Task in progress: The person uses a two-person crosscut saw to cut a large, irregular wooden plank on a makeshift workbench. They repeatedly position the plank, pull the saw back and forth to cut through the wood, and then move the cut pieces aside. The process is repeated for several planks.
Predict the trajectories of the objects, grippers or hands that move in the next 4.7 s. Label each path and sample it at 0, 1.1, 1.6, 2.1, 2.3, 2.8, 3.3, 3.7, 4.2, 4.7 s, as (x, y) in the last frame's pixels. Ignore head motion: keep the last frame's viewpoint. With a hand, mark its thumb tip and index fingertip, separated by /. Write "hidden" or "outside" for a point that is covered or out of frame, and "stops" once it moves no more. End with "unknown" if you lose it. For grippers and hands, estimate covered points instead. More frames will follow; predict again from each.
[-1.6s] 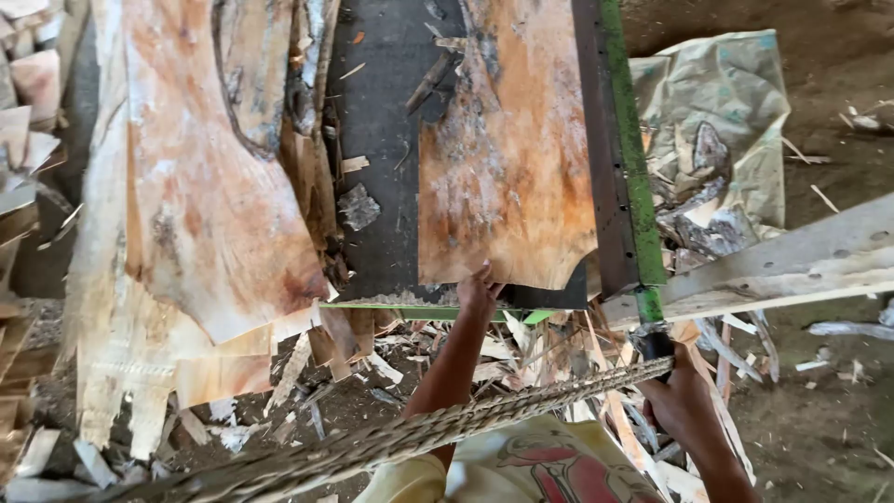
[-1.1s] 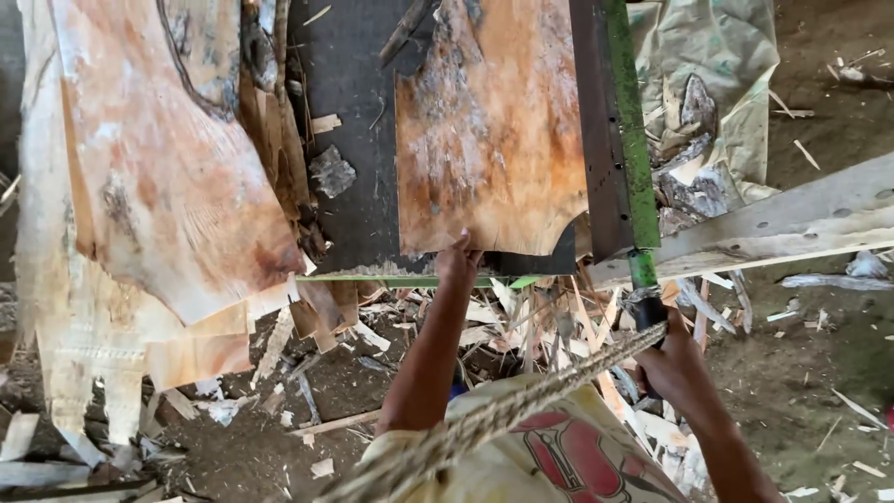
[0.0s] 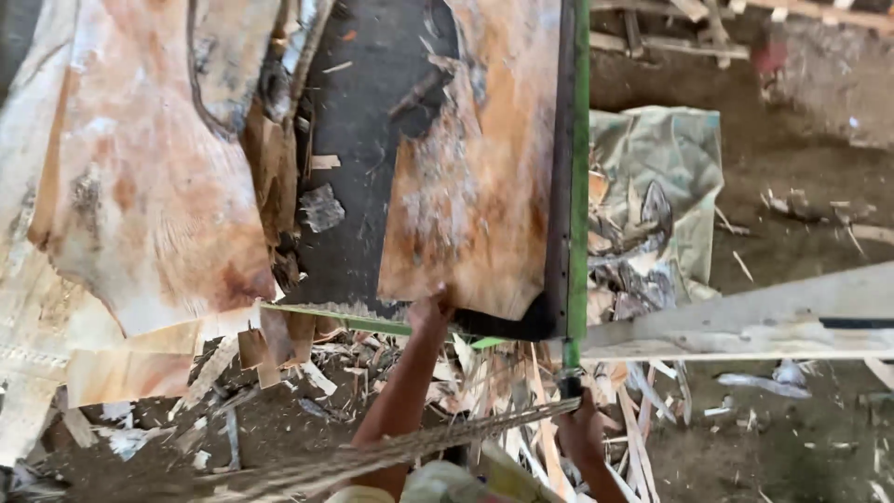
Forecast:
wide orange-brown veneer sheet with a jagged notch: (478, 161) (476, 247) (455, 277) outside hidden hidden hidden hidden hidden hidden
reddish veneer sheet with a curved bark-edged cutout: (147, 175) (147, 175) (147, 175) (147, 175) (147, 175) (147, 175) (147, 175) (147, 175) (135, 134) (104, 146)
long green cutter blade lever with a black handle: (574, 182) (644, 182) stops
left hand: (441, 286)/(443, 290) (333, 383)/(354, 371) (382, 364)/(380, 361) (160, 427)/(166, 408) outside (125, 354)/(128, 342) (273, 323)/(278, 313) (182, 308)/(155, 307) (166, 279)/(170, 282) (198, 291)/(215, 289)
right hand: (574, 405)/(567, 416) (519, 406)/(516, 393) unknown

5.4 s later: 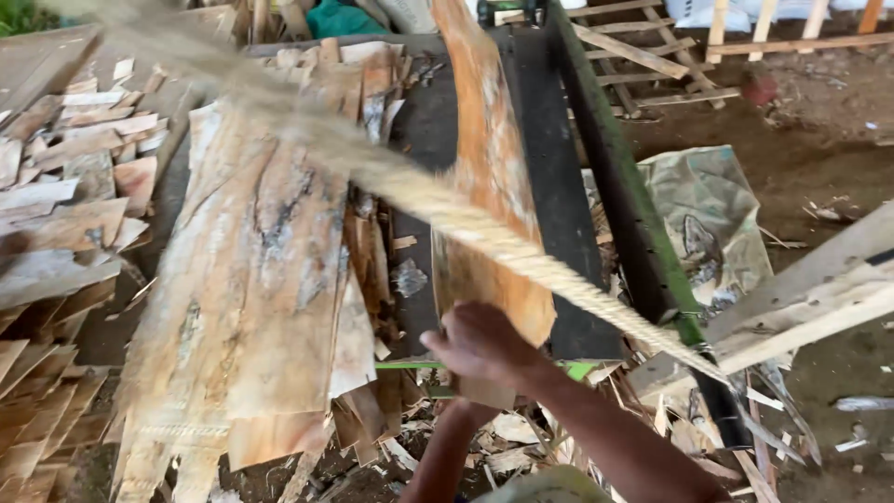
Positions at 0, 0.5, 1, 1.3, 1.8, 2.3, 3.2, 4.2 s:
reddish veneer sheet with a curved bark-edged cutout: (489, 182) (511, 202) (530, 218) (562, 223) (552, 217) (542, 193) (535, 183) (532, 200)
left hand: (482, 378)/(500, 371) (466, 439)/(478, 426) (467, 418)/(475, 407) (483, 425)/(484, 412) (499, 450)/(495, 438) (509, 373)/(508, 368) (497, 370)/(492, 368) (464, 390)/(469, 389)
right hand: (431, 342)/(463, 354) (572, 386)/(571, 371) (555, 328)/(552, 319) (588, 364)/(588, 363) (731, 372)/(694, 365) (684, 393)/(691, 355) (685, 401)/(691, 370) (684, 398)/(679, 392)

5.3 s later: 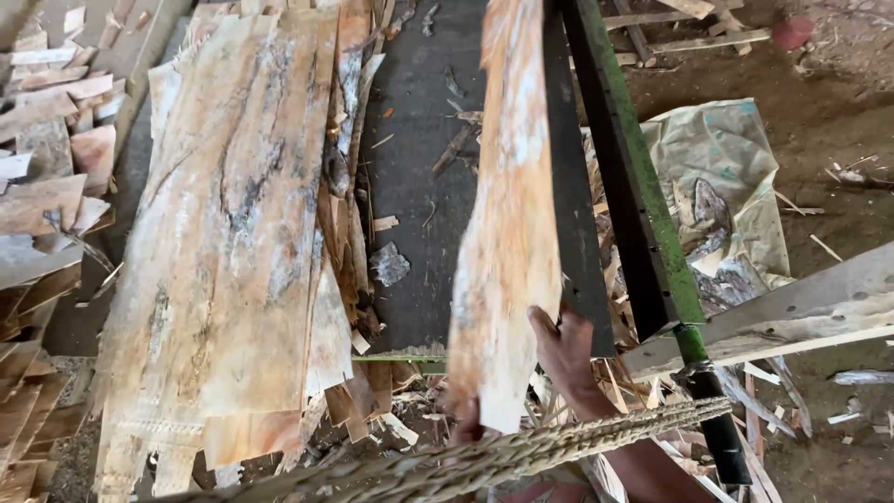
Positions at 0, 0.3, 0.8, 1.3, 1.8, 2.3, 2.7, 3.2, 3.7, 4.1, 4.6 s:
reddish veneer sheet with a curved bark-edged cutout: (510, 210) (509, 186) (519, 228) (521, 239) (520, 227) (522, 232) (515, 195) (515, 184) (514, 188) (519, 194) (524, 199)
long green cutter blade lever with a black handle: (636, 189) (636, 189) (636, 189) (621, 189) (608, 186) (596, 197) (619, 185) (602, 190) (597, 193) (605, 208) (628, 207)
left hand: (428, 428)/(457, 423) (414, 353)/(470, 356) (470, 337)/(491, 344) (491, 370)/(494, 379) (498, 353)/(499, 350) (501, 361)/(499, 363) (493, 298)/(491, 295) (496, 271)/(490, 271) (498, 271)/(494, 270) (498, 270)/(494, 269) (496, 264)/(491, 266)
right hand: (534, 311)/(541, 327) (451, 319)/(473, 280) (619, 435)/(611, 417) (675, 423)/(679, 382) (652, 425)/(675, 382) (643, 433)/(655, 412) (668, 416)/(683, 392) (656, 426)/(673, 393) (651, 431)/(669, 399) (648, 436)/(664, 401) (683, 419)/(695, 380)

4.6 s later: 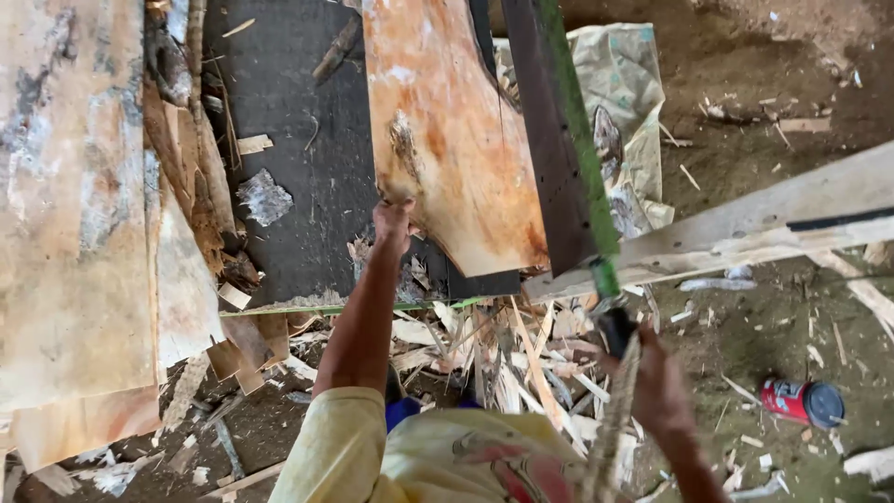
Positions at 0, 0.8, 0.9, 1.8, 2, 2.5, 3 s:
reddish veneer sheet with a curved bark-edged cutout: (444, 126) (448, 123) (442, 117) (427, 115) (421, 121) (378, 11) (424, 100)
long green cutter blade lever with a black handle: (566, 147) (538, 157) (525, 154) (549, 112) (541, 108) (530, 101) (542, 95)
left hand: (412, 200)/(406, 202) (419, 192)/(413, 193) (417, 194)/(410, 194) (389, 253)/(387, 248) (379, 244)/(376, 243) (349, 210)/(351, 201) (383, 306)/(353, 283)
right hand: (596, 355)/(607, 319) (569, 352)/(580, 335) (553, 347)/(564, 329) (595, 340)/(589, 326) (586, 341)/(580, 326) (574, 339)/(566, 323) (579, 327)/(573, 310)

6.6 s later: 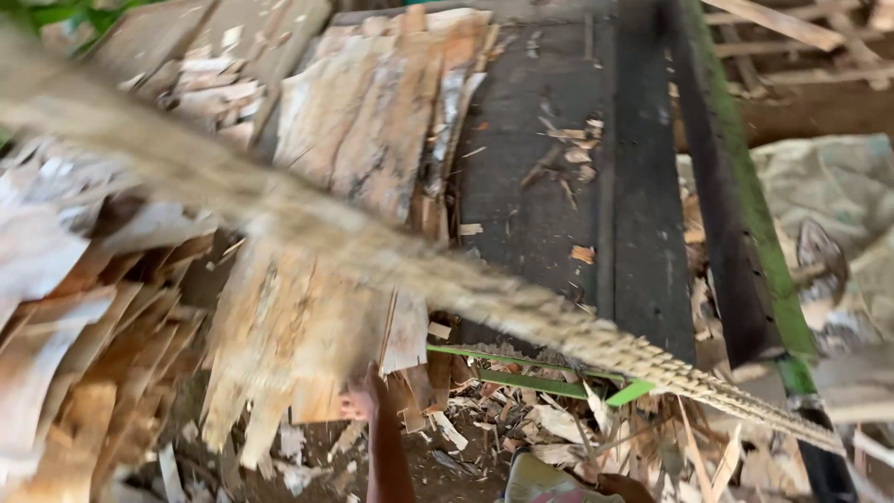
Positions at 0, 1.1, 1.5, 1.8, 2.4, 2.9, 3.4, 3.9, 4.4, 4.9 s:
large pale cracked veneer sheet with dark streaks: (328, 245) (328, 245) (328, 245) (328, 245) (328, 245) (328, 245) (328, 245) (328, 245) (328, 245) (322, 225)
left hand: (374, 362)/(350, 374) outside outside outside outside (529, 500)/outside outside (468, 462)/(460, 458) (369, 353)/(340, 354) (362, 344)/(349, 343)

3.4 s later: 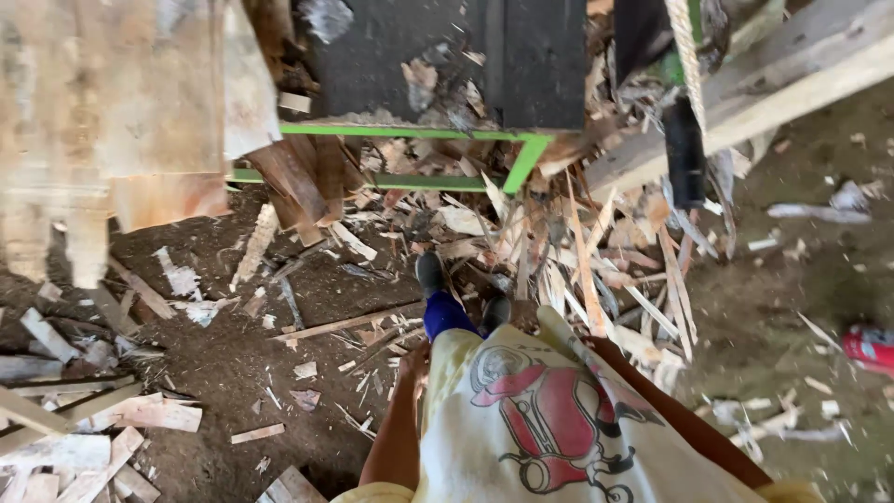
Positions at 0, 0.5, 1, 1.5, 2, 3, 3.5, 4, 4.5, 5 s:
large pale cracked veneer sheet with dark streaks: (105, 84) (105, 84) (105, 84) outside outside outside outside outside outside outside
left hand: (434, 337)/(435, 329) (367, 301)/(359, 298) (219, 191)/(178, 194) (208, 179)/(191, 180) (130, 149)/(141, 153) (105, 199)/(117, 201) (133, 198)/(133, 201) (30, 151)/(56, 159) (188, 119)/(166, 75) (241, 161)/(237, 102)
right hand: (601, 471)/(595, 452) (530, 332)/(523, 321) (350, 210)/(348, 199) (303, 191)/(322, 176) (268, 153)/(284, 146) (330, 140)/(345, 131) (201, 91)/(242, 68) (338, 139)/(394, 116) outside (388, 53)/(468, 34)

